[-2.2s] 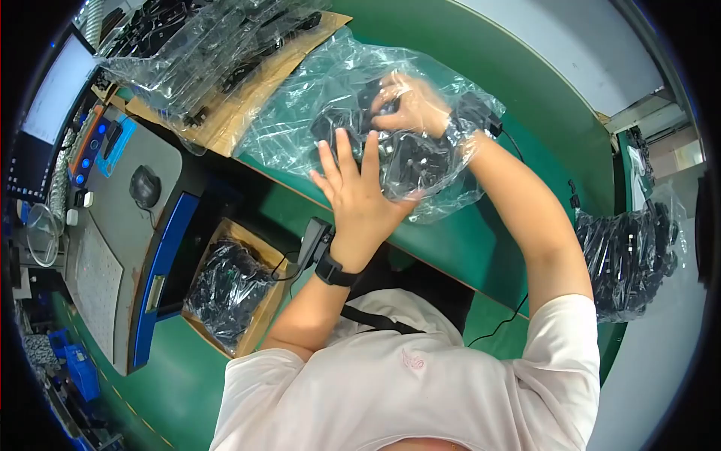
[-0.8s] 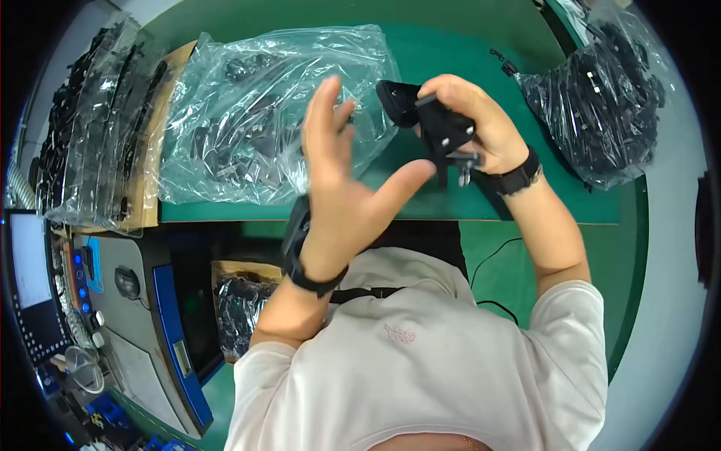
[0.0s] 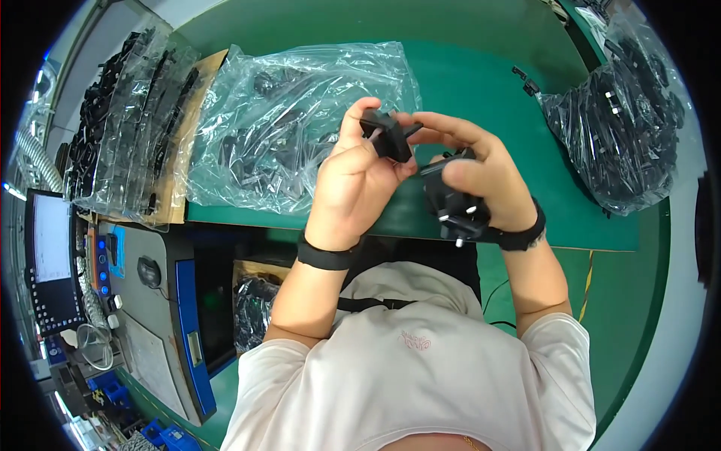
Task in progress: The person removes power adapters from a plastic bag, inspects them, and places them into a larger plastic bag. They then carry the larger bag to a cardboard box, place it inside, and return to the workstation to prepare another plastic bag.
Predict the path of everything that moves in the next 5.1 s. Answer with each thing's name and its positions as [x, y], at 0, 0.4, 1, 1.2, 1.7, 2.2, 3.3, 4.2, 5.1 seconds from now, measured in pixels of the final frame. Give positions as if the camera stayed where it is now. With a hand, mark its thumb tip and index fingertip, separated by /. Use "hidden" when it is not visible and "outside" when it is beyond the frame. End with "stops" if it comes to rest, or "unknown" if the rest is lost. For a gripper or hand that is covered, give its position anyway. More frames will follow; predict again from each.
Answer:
black three-pin plug adapter: [389, 133] [423, 149] [275, 155] [218, 183] [184, 203] [367, 181] [265, 233] hidden [215, 292]
black three-pin plug adapter: [446, 180] [467, 168] [494, 152] [481, 147] [487, 142] [434, 87] [332, 144] [292, 212] [260, 242]
black three-pin plug adapter: [462, 216] [471, 211] [482, 204] [475, 198] [481, 191] [422, 135] [379, 174] [343, 202] [316, 219]
left hand: [381, 139]/[376, 94] [409, 168]/[402, 107] [312, 201]/[229, 128] [262, 220]/[171, 164] [230, 240]/[141, 186] [414, 184]/[381, 141] [323, 234]/[274, 169] [295, 260]/[241, 193] [288, 286]/[214, 231]
right hand: [444, 171]/[414, 120] [429, 202]/[427, 124] [521, 117]/[479, 120] [512, 113]/[477, 131] [516, 108]/[480, 124] [456, 58]/[426, 70] [351, 194]/[356, 178] [323, 259]/[277, 172] [308, 268]/[244, 194]

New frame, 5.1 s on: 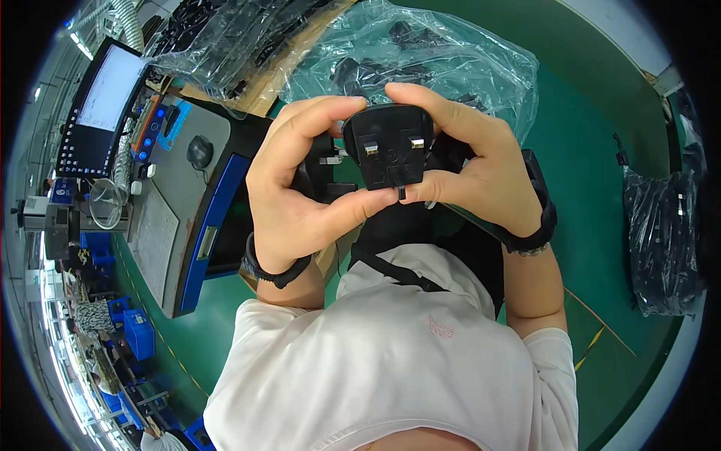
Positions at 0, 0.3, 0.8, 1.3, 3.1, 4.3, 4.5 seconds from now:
black three-pin plug adapter: [317, 167] [323, 167] [411, 157] [407, 162] [406, 200] [474, 124] [466, 117]
black three-pin plug adapter: [389, 144] [394, 148] [498, 105] [460, 136] [392, 106] [500, 67] [506, 72]
black three-pin plug adapter: [448, 152] [452, 154] hidden hidden hidden [507, 125] [500, 147]
left hand: [394, 199]/[356, 107] [396, 195]/[362, 105] [388, 190]/[436, 124] [384, 202]/[438, 146] [402, 207]/[416, 164] [457, 148]/[476, 78] [445, 137]/[474, 75]
right hand: [411, 195]/[394, 96] [414, 196]/[400, 100] [519, 84]/[513, 77] [480, 145]/[488, 120] [419, 155]/[404, 58] [529, 142]/[511, 119] [500, 172]/[505, 117]

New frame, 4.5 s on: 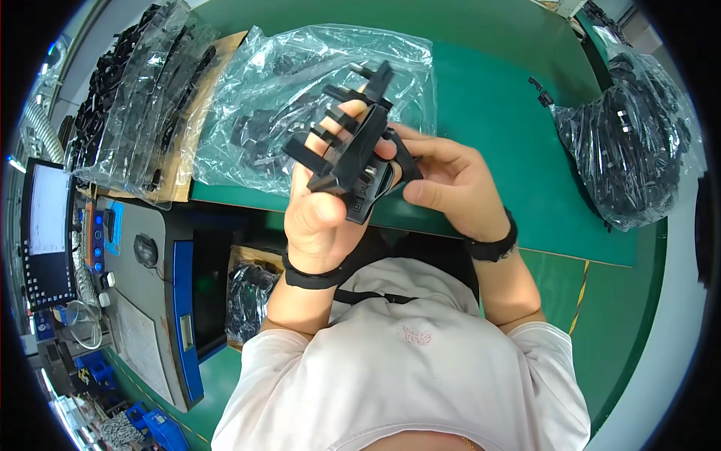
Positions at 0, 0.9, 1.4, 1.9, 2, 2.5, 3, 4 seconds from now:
large plastic bag full of adapters: [622, 147] [622, 147] [622, 147] [622, 147] [622, 147] [631, 142] [638, 153] [641, 137]
black three-pin plug adapter: [346, 160] [313, 205] [353, 195] [489, 168] [562, 114] hidden hidden hidden
black three-pin plug adapter: [373, 90] [313, 114] [351, 109] [494, 68] [578, 32] hidden hidden hidden
black three-pin plug adapter: [403, 160] [499, 123] [555, 133] [602, 147] [642, 150] hidden hidden hidden
left hand: [318, 209]/[348, 101] [336, 268]/[301, 137] [373, 252]/[342, 139] [501, 217]/[487, 101] [587, 170]/[550, 55] unknown
right hand: [410, 187]/[400, 124] [519, 187]/[503, 73] unknown

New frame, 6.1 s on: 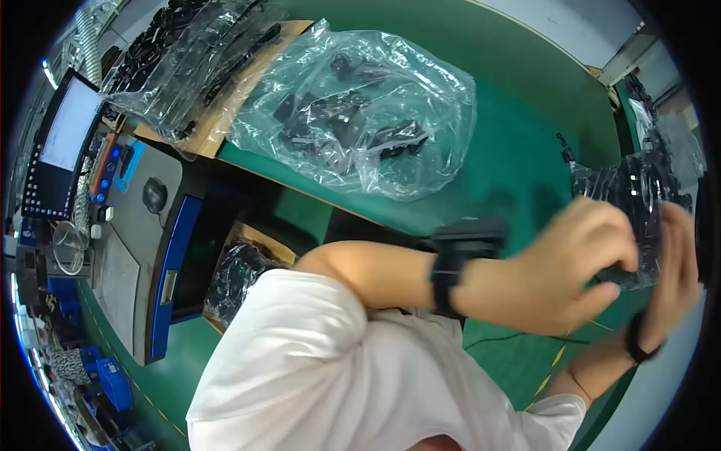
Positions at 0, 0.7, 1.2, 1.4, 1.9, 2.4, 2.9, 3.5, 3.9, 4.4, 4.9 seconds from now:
clear plastic bag with a few adapters: [355, 113] [340, 103] [344, 107] [344, 109] [345, 104] [350, 105] [355, 105] [358, 113] stops
black three-pin plug adapter: hidden hidden hidden hidden hidden hidden hidden [500, 127] [492, 126] [480, 128] [521, 127]
black three-pin plug adapter: hidden hidden hidden hidden hidden hidden hidden [475, 180] [467, 176] [458, 177] [504, 185]
black three-pin plug adapter: hidden hidden hidden hidden hidden hidden hidden [509, 157] [500, 154] [513, 153] [525, 154]
left hand: [606, 290]/[627, 267] [350, 155]/[341, 146] [309, 154]/[270, 128] [290, 152]/[262, 127] [284, 151]/[266, 136] [312, 133]/[284, 121] [405, 194]/[404, 150] [467, 189]/[474, 131] [454, 175]/[453, 134] [427, 115]/[450, 133] [422, 124]/[431, 128]
right hand: [668, 230]/[673, 205] [384, 147]/[378, 112] [342, 164]/[293, 125] [343, 167]/[304, 129] [336, 157]/[309, 127] [385, 144]/[364, 117] [452, 144]/[452, 114] [505, 156]/[491, 143] [496, 154]/[478, 143] [486, 150]/[471, 142] [531, 156]/[506, 137]

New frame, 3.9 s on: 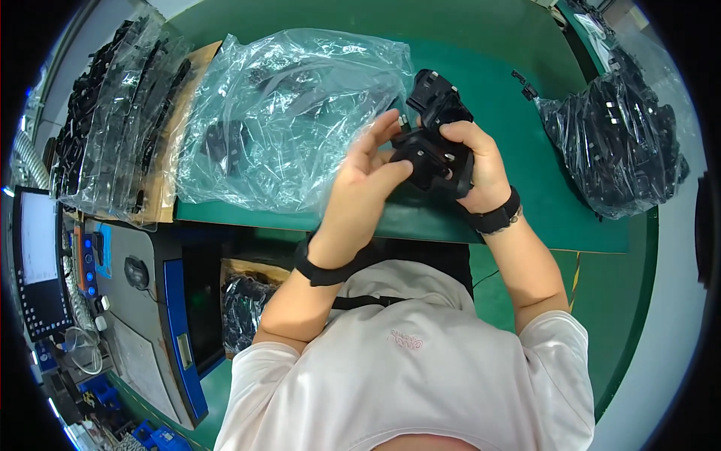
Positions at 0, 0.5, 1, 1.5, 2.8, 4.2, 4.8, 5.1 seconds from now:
black three-pin plug adapter: hidden [381, 128] [372, 136] [392, 147] [293, 169] [337, 165] [258, 225] [229, 245]
black three-pin plug adapter: [434, 92] [422, 98] [468, 83] [459, 95] [449, 91] [421, 90] [426, 96] [415, 95]
black three-pin plug adapter: [422, 158] [414, 160] [468, 151] [474, 185] [449, 169] hidden [405, 178] [399, 182]
black three-pin plug adapter: [453, 121] [467, 116] [481, 111] [477, 128] [466, 119] [447, 124] [440, 131] [433, 128]
left hand: [407, 164]/[394, 115] [356, 108]/[390, 115] [352, 123]/[365, 121] [386, 139]/[387, 116] [225, 175]/[307, 121] [303, 113]/[347, 92] [196, 243]/[236, 82] [176, 258]/[194, 111]
right hand: [448, 124]/[424, 116] [435, 121]/[417, 117] [488, 112]/[454, 99] [483, 133]/[435, 131] [469, 120]/[441, 123] [433, 132]/[431, 91] [429, 138]/[421, 98] [422, 137]/[412, 95]

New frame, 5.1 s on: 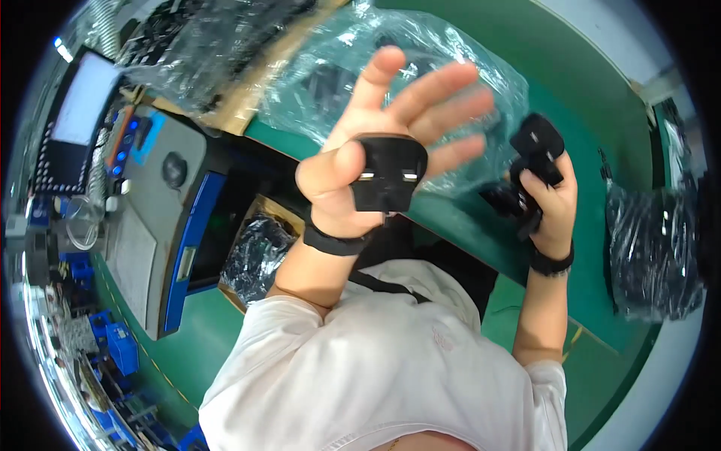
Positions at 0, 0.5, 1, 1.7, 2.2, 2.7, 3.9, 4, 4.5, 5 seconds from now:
black three-pin plug adapter: [388, 171] [152, 9] hidden hidden hidden hidden hidden hidden hidden hidden
black three-pin plug adapter: [537, 138] [544, 145] [547, 155] [490, 174] [428, 145] [335, 125] [439, 158] [432, 159] [353, 151] [340, 157]
black three-pin plug adapter: [504, 200] [514, 206] [520, 210] [509, 248] [501, 244] [477, 233] [498, 184] [498, 184] hidden hidden
black three-pin plug adapter: [539, 171] [542, 178] [535, 188] [523, 206] [523, 198] [516, 188] [536, 162] [533, 164] [494, 156] [509, 154]
left hand: [330, 152]/[406, 42] [135, 0]/outside outside [491, 226]/[496, 139] [465, 197]/[431, 101] [395, 151]/[311, 74] [449, 203]/[449, 111] [444, 217]/[443, 110] [389, 255]/[355, 114] [381, 248]/[336, 125]
right hand: [529, 174]/[533, 136] [536, 174]/[542, 136] [537, 182]/[543, 144] [502, 215]/[505, 179] [517, 212]/[509, 181] [514, 189]/[505, 155] [523, 179]/[534, 142] [522, 179]/[535, 142] [489, 174]/[494, 134] [504, 169]/[526, 158]

